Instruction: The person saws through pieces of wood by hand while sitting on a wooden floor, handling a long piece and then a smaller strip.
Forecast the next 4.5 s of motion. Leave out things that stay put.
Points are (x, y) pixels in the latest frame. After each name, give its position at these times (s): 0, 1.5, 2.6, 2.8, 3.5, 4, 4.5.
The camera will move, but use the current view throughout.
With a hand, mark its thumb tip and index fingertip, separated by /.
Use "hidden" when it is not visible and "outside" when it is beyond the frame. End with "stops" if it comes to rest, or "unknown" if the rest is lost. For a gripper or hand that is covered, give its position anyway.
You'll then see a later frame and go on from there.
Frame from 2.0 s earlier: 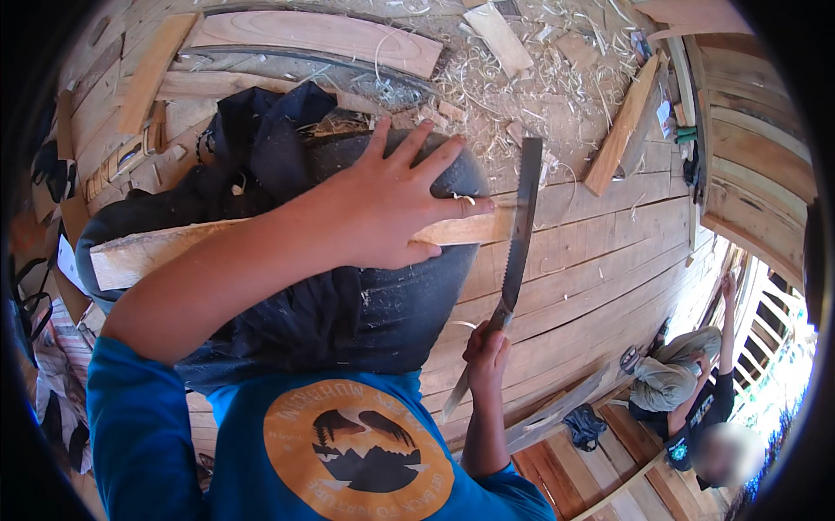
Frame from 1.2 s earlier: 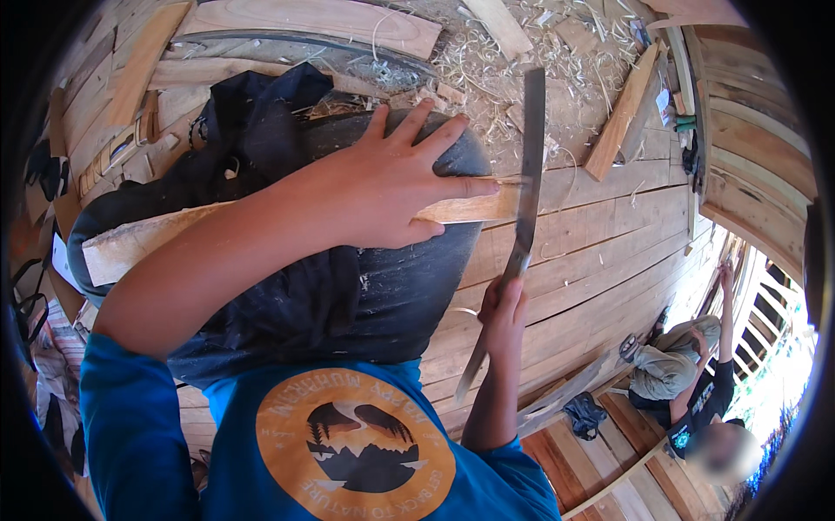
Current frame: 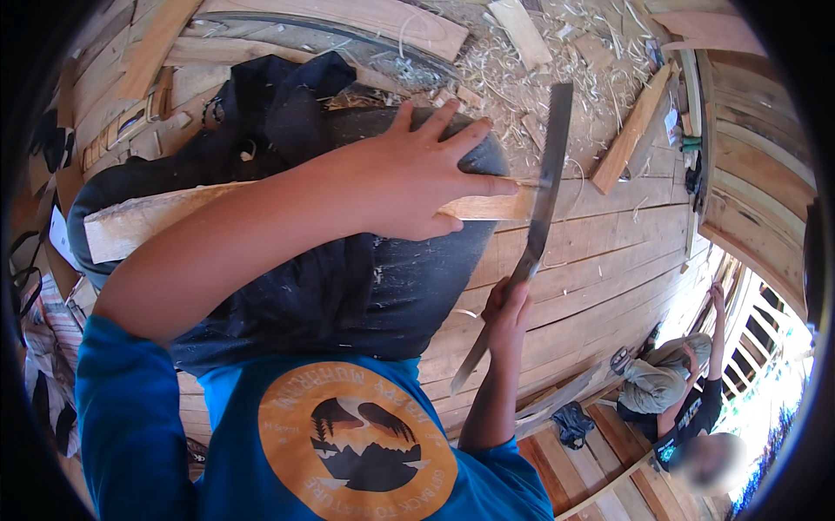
long pale wooden strip with bark edge: hidden (293, 194) (294, 197) (302, 197) (283, 221) (268, 198) (214, 79)
hand saw with long wooden handle: (535, 245) (543, 225) (539, 224) (534, 224) (512, 216) (534, 215) (428, 218)
right hand: (522, 280)/(496, 302) (531, 260)/(505, 284) (530, 256)/(498, 280) (525, 255)/(496, 280) (493, 242)/(480, 267) (478, 273)/(490, 298) (406, 377)/(484, 333)

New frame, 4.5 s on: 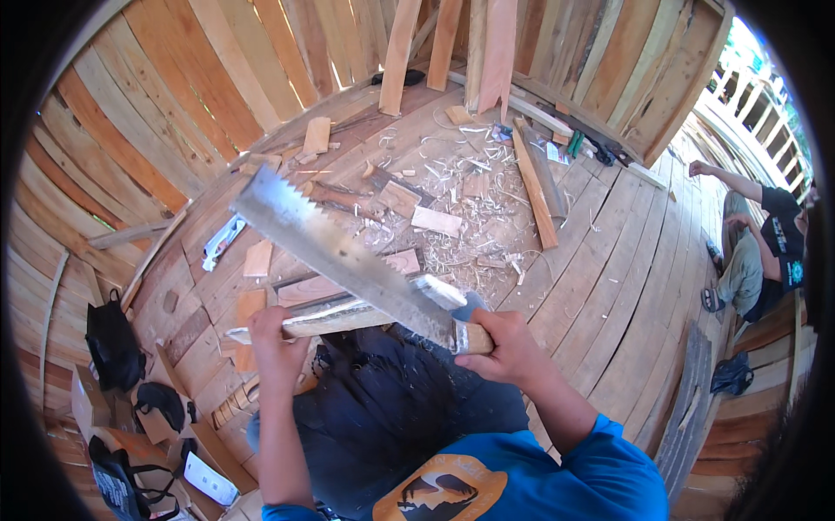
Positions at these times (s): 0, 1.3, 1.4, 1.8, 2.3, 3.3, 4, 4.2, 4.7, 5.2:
long pale wooden strip with bark edge: (346, 315) (320, 350) (321, 344) (351, 357) (370, 383) (400, 367) (407, 366) stops
hand saw with long wooden handle: (417, 313) (375, 410) (379, 395) (491, 272) (489, 303) (515, 321) (539, 336) (513, 312) (531, 328) (536, 327)
left hand: (305, 332)/(289, 322) (293, 310)/(274, 314) (291, 315)/(273, 315) (343, 377)/(326, 352) (417, 376)/(401, 335) (466, 332)/(437, 325) stops
right hand: (450, 362)/(472, 337) (414, 372)/(437, 363) (422, 364)/(437, 358) (497, 318)/(493, 323) (505, 327)/(499, 337) (529, 332)/(530, 352) (547, 347)/(549, 363) (524, 322)/(527, 340) (541, 339)/(542, 354) (544, 337)/(550, 356)

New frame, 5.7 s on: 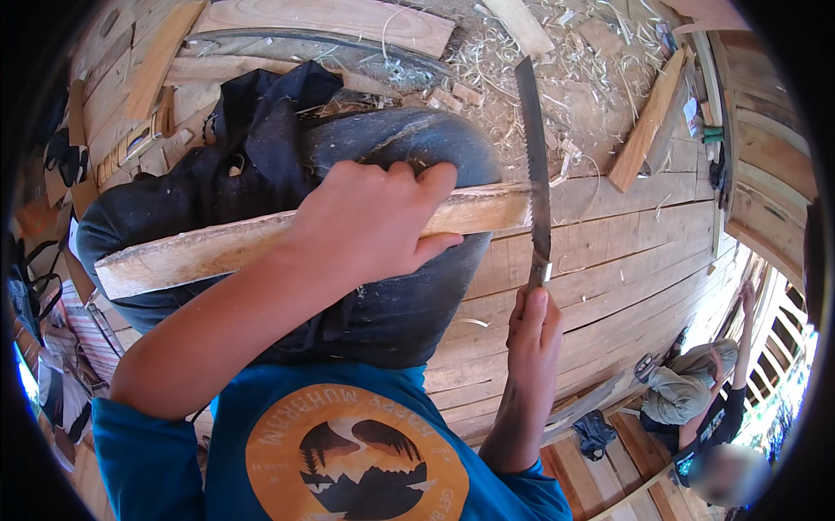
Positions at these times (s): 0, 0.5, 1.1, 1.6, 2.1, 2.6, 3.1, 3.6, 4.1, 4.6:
long pale wooden strip with bark edge: (311, 232) (294, 222) (297, 203) (290, 208) (289, 209) (291, 208) (286, 209) (288, 207) (286, 202) (279, 206)
hand saw with long wooden handle: (541, 247) (554, 250) (557, 218) (559, 235) (562, 243) (564, 253) (560, 236) (564, 348) (559, 200) (570, 350)
left hand: (447, 238)/(418, 192) (456, 229)/(426, 183) (456, 211)/(425, 167) (455, 212)/(424, 169) (461, 221)/(429, 178) (460, 219)/(429, 177) (461, 218)/(433, 172) (457, 212)/(429, 165) (463, 212)/(439, 167) (460, 211)/(433, 166)
right hand: (538, 288)/(515, 313) (553, 284)/(524, 312) (557, 267)/(528, 297) (557, 282)/(533, 317) (564, 289)/(537, 328) (564, 300)/(537, 339) (566, 277)/(539, 321) (561, 389)/(528, 414) (567, 238)/(545, 285) (568, 389)/(534, 410)

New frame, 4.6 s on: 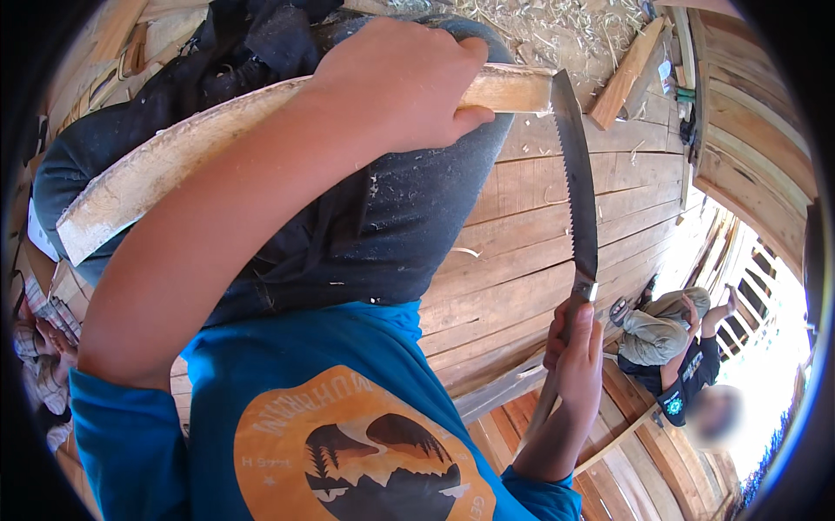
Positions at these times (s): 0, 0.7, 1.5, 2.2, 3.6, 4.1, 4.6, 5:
long pale wooden strip with bark edge: (280, 104) (275, 107) (273, 110) (267, 119) (277, 138) (274, 125) (277, 130) (271, 124)
hand saw with long wooden handle: (586, 260) (567, 104) (585, 208) (591, 189) (576, 134) (591, 199) (569, 129) (588, 206)
left hand: (484, 109)/(457, 66) (480, 113)/(457, 71) (481, 112)/(465, 72) (480, 108)/(448, 69) (484, 144)/(461, 100) (481, 127)/(461, 84) stops
right hand: (590, 299)/(555, 328) (577, 134)/(561, 186) (596, 243)/(566, 287) (601, 231)/(570, 275) (590, 175)/(565, 219) (601, 241)/(577, 283) (581, 167)/(565, 212) (596, 245)/(571, 289)

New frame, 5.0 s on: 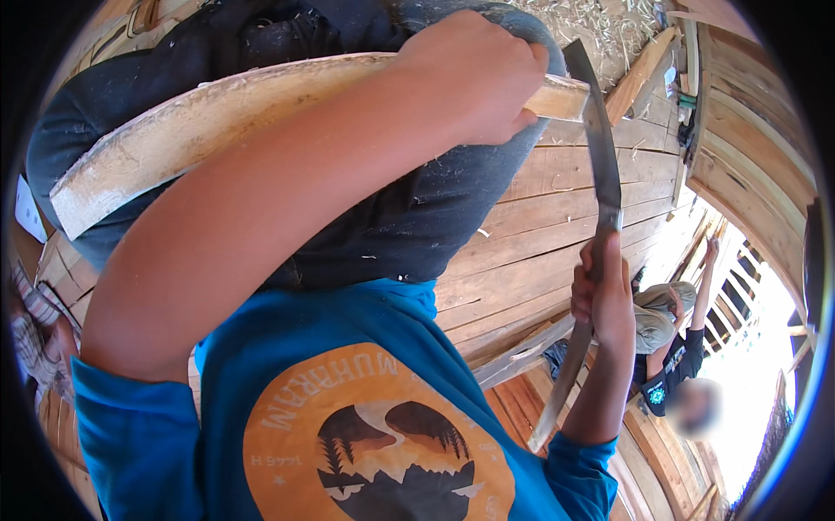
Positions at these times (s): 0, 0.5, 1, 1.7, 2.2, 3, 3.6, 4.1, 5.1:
long pale wooden strip with bark edge: (307, 86) (312, 76) (311, 91) (311, 93) (322, 91) (310, 104) (326, 86) (322, 84) (327, 90)
hand saw with long wooden handle: (608, 193) (604, 164) (595, 140) (615, 191) (609, 149) (595, 136) (607, 163) (593, 106) (609, 176)
right hand: (615, 229)/(590, 269) (612, 197)/(590, 237) (604, 167)/(587, 211) (625, 221)/(600, 265) (615, 183)/(593, 220) (604, 165)/(582, 207) (615, 196)/(597, 237) (606, 130)/(592, 178) (617, 205)/(600, 250)

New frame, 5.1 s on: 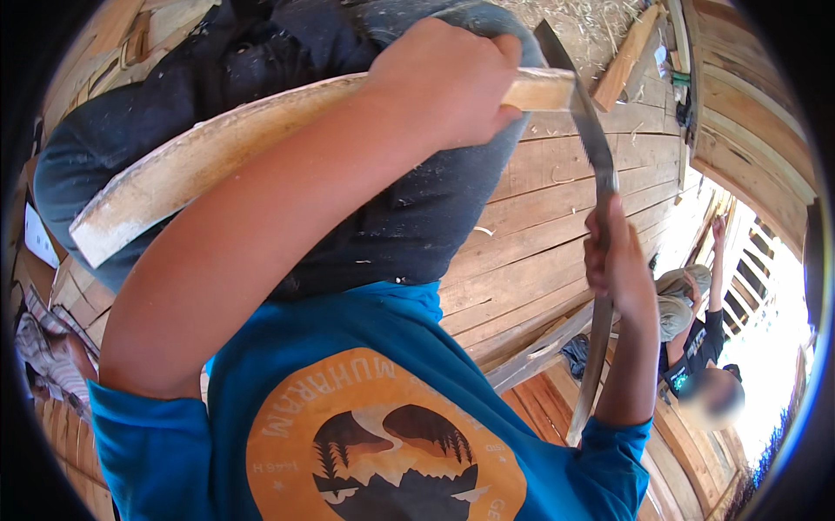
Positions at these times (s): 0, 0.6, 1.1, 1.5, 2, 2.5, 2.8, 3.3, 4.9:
long pale wooden strip with bark edge: (311, 104) (314, 118) (305, 113) (310, 101) (328, 93) (330, 88) (334, 94) (340, 100) (331, 95)
hand saw with long wooden handle: (601, 162) (593, 141) (588, 128) (614, 141) (592, 182) (565, 197) (569, 144) (571, 167) (604, 207)
left hand: (510, 107)/(486, 66) (521, 136)/(492, 85) (515, 124)/(490, 68) (511, 112)/(478, 60) (504, 113)/(473, 58) (502, 119)/(474, 61) (500, 122)/(469, 67) (504, 133)/(475, 75) (512, 124)/(474, 57)
right hand: (612, 190)/(600, 238) (602, 177)/(586, 219) (589, 167)/(569, 197) (593, 167)/(565, 183) (592, 210)/(554, 229) (564, 224)/(535, 251) (570, 180)/(542, 211) (576, 205)/(539, 232) (596, 246)/(561, 263)

